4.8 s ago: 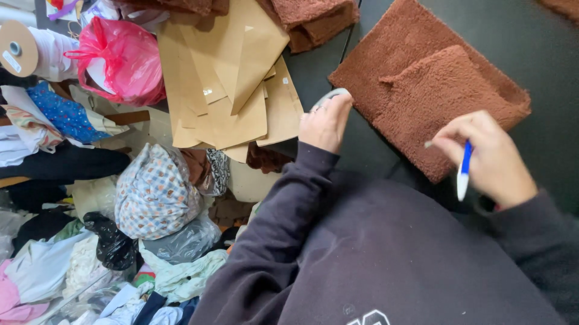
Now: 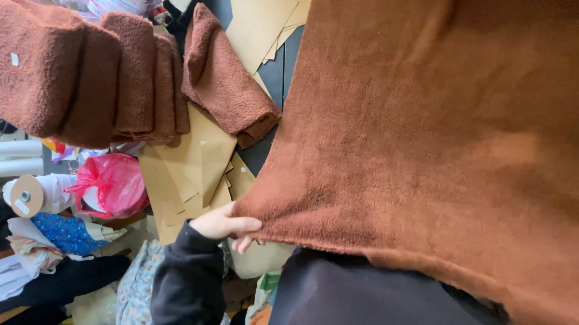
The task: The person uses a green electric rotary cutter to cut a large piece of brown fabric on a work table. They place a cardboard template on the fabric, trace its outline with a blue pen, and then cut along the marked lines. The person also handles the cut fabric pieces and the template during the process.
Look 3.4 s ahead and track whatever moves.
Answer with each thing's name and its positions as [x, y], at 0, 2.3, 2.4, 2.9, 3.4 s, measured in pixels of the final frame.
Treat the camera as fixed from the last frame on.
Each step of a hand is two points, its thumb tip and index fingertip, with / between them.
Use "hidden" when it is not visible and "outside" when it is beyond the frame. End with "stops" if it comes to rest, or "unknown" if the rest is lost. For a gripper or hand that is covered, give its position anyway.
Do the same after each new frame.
blue and white pen: hidden [414, 240] [414, 240] [384, 216] [270, 216]
roll of white tape: hidden [271, 216] [271, 216] [264, 206] [276, 197]
large brown fabric sheet: [434, 144] [380, 128] [387, 119] stops
left hand: [258, 220]/[261, 229] [321, 207]/[310, 211] [326, 213]/[316, 216] [256, 219]/[252, 224] [233, 239]/[233, 236]

